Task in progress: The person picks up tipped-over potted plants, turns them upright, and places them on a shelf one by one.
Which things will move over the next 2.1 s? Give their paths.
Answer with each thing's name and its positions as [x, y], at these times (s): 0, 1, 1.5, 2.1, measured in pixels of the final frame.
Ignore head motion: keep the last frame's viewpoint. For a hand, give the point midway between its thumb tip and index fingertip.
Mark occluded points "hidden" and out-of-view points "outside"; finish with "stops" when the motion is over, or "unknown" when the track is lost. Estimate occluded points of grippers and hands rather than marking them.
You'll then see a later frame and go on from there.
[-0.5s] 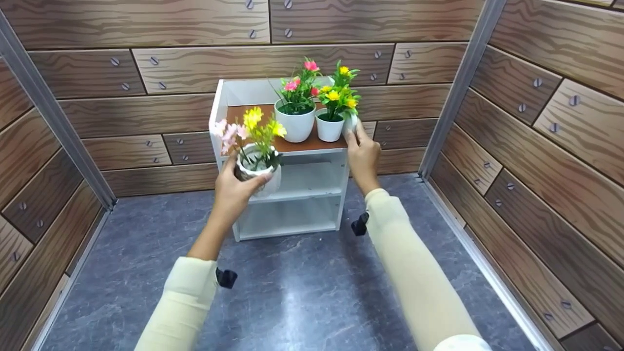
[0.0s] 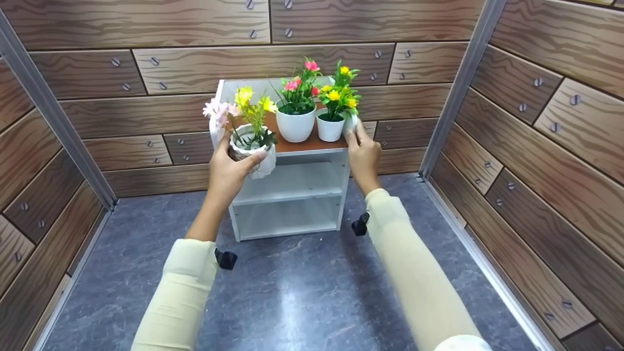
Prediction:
white textured pot with pale pink and yellow flowers: [252, 142] [248, 121] stops
left hand: [260, 146] [260, 127] [257, 122] [255, 124]

